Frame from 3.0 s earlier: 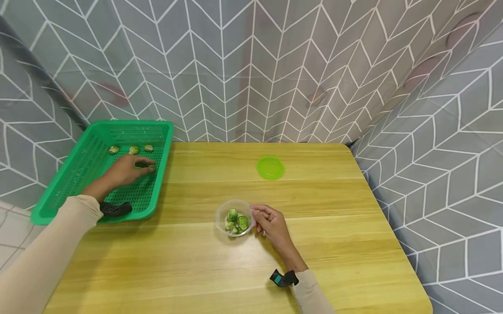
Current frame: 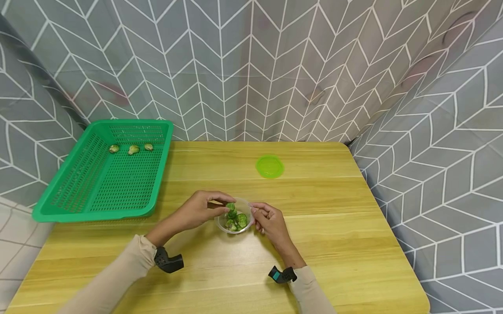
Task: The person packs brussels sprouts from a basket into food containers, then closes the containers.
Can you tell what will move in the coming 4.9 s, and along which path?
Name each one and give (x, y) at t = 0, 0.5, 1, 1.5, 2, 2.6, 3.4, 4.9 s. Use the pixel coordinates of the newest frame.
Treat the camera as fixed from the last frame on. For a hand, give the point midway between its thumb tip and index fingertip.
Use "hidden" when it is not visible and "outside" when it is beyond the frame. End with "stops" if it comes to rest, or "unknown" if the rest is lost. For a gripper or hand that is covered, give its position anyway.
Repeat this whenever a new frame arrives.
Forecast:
dark green brussels sprout: (230, 208) (241, 212) stops
left hand: (230, 207) (241, 213) (245, 215) (243, 214) (231, 202) (191, 174) (139, 146) (129, 146)

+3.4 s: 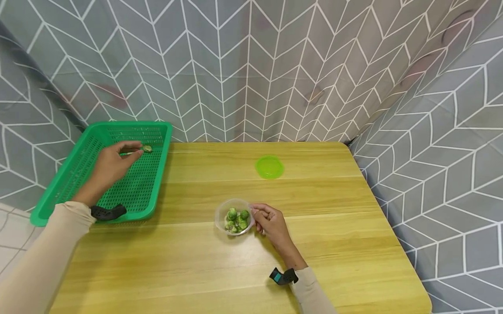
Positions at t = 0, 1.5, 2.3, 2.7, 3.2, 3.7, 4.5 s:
left hand: (137, 148) (128, 148) (129, 148) (128, 149) (124, 149) (122, 149) (130, 151)

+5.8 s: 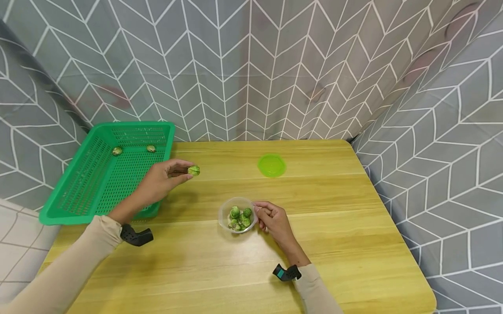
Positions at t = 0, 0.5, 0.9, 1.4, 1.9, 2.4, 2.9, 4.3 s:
light green brussels sprout: (193, 170) (224, 196) (237, 210) (241, 218) stops
left hand: (190, 172) (222, 197) (236, 211) (240, 220) (240, 221) (240, 220) (235, 213) (148, 149)

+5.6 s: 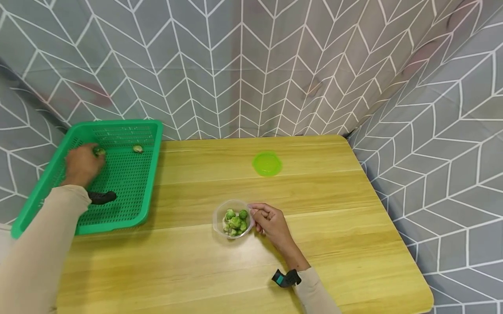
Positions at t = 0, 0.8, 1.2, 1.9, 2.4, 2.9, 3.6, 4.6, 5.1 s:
green and white brussels sprout: (101, 153) (103, 153) (104, 154) (101, 157) (112, 159) (130, 163) (167, 177) (216, 198) (227, 204)
left hand: (92, 147) (97, 150) (95, 151) (95, 153) (108, 155) (126, 162) (163, 177) (213, 200) (224, 206)

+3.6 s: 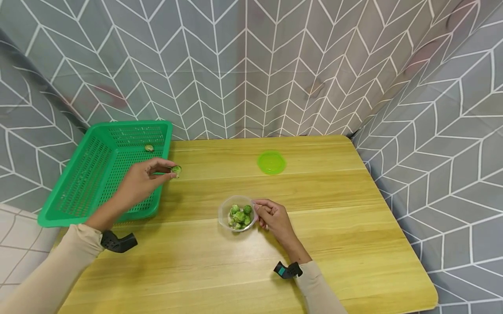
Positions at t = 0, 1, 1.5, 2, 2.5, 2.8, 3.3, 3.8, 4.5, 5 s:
green and white brussels sprout: (176, 170) (221, 191) (231, 198) (237, 201) (240, 204) stops
left hand: (173, 172) (219, 194) (229, 200) (236, 203) (238, 206) (239, 207) (239, 206) (236, 204) (207, 175) (172, 150)

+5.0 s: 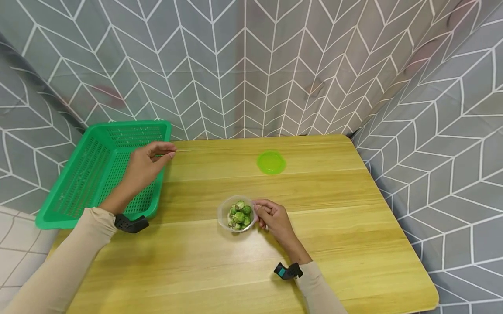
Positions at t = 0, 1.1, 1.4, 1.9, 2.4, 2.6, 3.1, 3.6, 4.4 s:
left hand: (171, 150) (146, 143) (144, 144) (144, 145) (145, 146) (145, 146) (144, 148) (142, 147) (140, 153)

